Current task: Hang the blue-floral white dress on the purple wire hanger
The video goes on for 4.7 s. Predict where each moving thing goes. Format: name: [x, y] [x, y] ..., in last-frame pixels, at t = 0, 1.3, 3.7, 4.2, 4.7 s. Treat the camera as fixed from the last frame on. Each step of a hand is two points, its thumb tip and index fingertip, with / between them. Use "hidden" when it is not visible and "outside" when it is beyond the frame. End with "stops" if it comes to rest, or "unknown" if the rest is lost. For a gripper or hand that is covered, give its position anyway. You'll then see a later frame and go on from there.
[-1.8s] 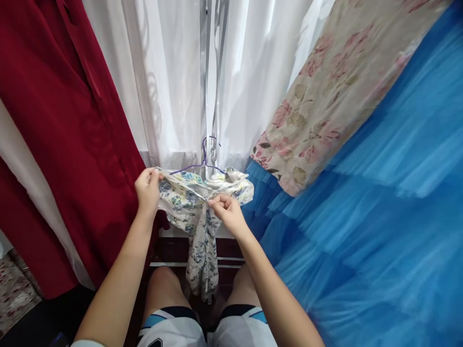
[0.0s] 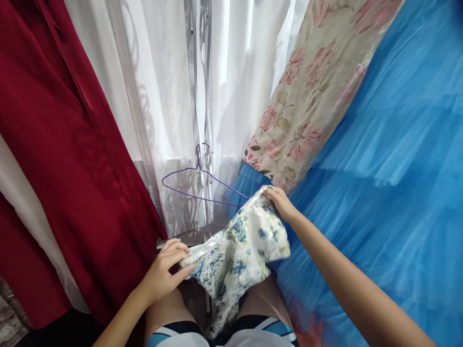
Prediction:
blue-floral white dress: [231, 256] [208, 227] [199, 245] [210, 252] [209, 246]
purple wire hanger: [201, 184] [201, 184] [207, 182] [212, 186] [212, 186]
left hand: [189, 264]/[188, 266] [162, 189]/[161, 192] [196, 277]/[189, 261] [221, 300]/[213, 282] [204, 289]/[196, 277]
right hand: [259, 190]/[262, 196] [222, 185]/[219, 184] [243, 205]/[238, 174] [224, 268]/[224, 255] [223, 258]/[234, 268]

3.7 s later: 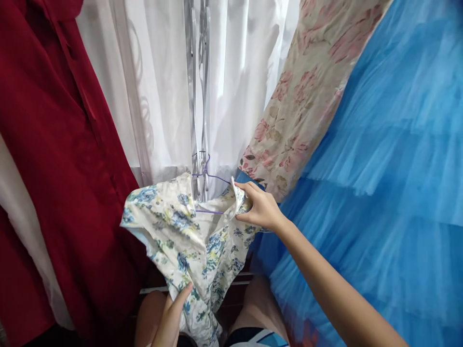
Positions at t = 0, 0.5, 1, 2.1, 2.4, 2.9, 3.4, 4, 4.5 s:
blue-floral white dress: [195, 253] [207, 260] [205, 254] [215, 248] [216, 252] [216, 247] [212, 252] [211, 241] [213, 240]
left hand: [192, 285]/[186, 269] [217, 309]/[209, 291] [200, 299]/[192, 286] [220, 261]/[224, 259] [212, 223]/[219, 227] [205, 180]/[210, 184] [205, 188]/[210, 189] [206, 204]/[218, 190] [205, 194]/[207, 195]
right hand: [238, 213]/[234, 183] [220, 276]/[220, 262] [219, 265]/[230, 275] [228, 272]/[237, 283] [231, 273]/[242, 286] [234, 278]/[245, 291] [220, 247]/[219, 255] [211, 200]/[210, 209] [211, 203]/[210, 209]

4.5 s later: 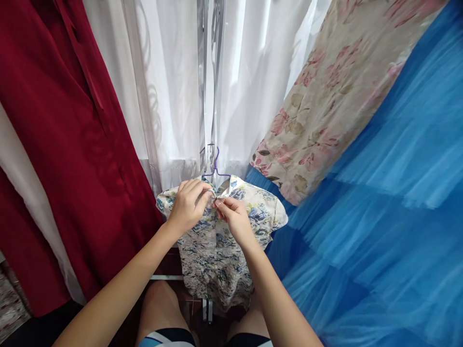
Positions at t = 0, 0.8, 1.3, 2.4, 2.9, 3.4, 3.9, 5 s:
blue-floral white dress: [216, 243] [209, 255] [219, 245] [250, 242] [253, 299] [235, 301] [195, 245] [202, 253]
left hand: [210, 192]/[212, 193] [154, 194]/[158, 192] [158, 202]/[159, 203] [273, 244]/[273, 248] [258, 261]/[259, 249] [197, 280]/[200, 285] [162, 193]/[164, 196] [183, 187]/[187, 188]
right hand: [216, 201]/[215, 208] [211, 251]/[209, 261] [218, 251]/[216, 262] [257, 267]/[251, 253] [257, 263]/[250, 262] [243, 267]/[248, 264] [235, 204]/[230, 196] [234, 223]/[229, 226]

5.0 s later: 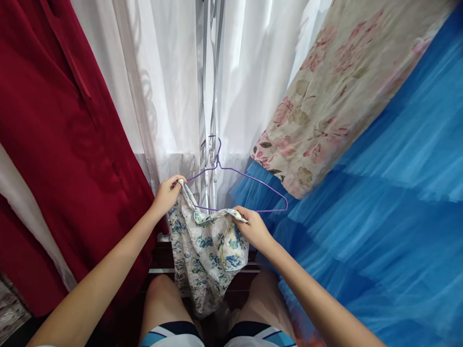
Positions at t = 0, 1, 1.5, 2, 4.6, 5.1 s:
blue-floral white dress: [204, 251] [224, 239] [224, 239] [213, 234] [199, 250] [201, 252]
purple wire hanger: [224, 189] [224, 189] [224, 189] [216, 175] [205, 184] [205, 184]
left hand: [182, 183]/[186, 183] [172, 184]/[168, 182] [183, 181]/[187, 180] [161, 187]/[163, 189] [198, 281]/[190, 266] unknown
right hand: [236, 219]/[231, 222] [272, 205]/[271, 205] unknown

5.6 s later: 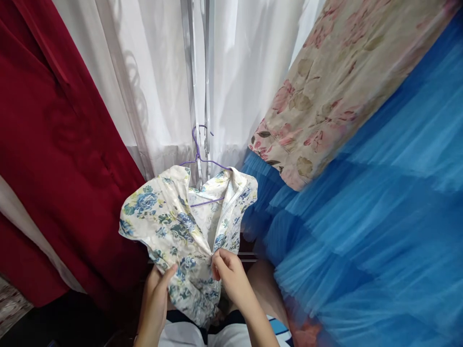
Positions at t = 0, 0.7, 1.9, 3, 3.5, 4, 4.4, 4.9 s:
blue-floral white dress: [190, 241] [190, 232] [192, 226] [215, 263] [253, 300] [262, 275] [235, 237] [207, 236]
right hand: [214, 256]/[216, 270] [198, 243]/[199, 256] [189, 185]/[189, 195] [215, 260]/[220, 247] [251, 282]/[235, 297] [289, 216]/[290, 227] [245, 153]/[235, 172] [226, 171]/[231, 180]

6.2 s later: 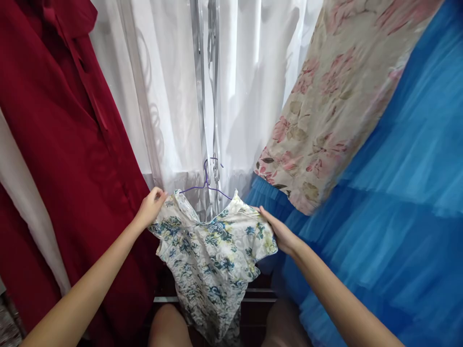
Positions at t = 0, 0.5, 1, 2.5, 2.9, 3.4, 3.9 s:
blue-floral white dress: [211, 258] [225, 264] [190, 284] [215, 271] [213, 278] [228, 265] [220, 257]
purple wire hanger: [207, 200] [203, 192] [165, 213] [223, 210] stops
left hand: [169, 195]/[165, 197] [185, 196]/[188, 195] [182, 204]/[181, 202] [219, 322]/[215, 303] [204, 328]/[199, 303] [233, 312]/[233, 300] [235, 318]/[245, 303]
right hand: [258, 208]/[245, 211] [257, 190]/[244, 191] [240, 263]/[223, 231] [233, 285]/[239, 292] [237, 291]/[241, 318] [240, 296]/[239, 326] [235, 228]/[231, 238]

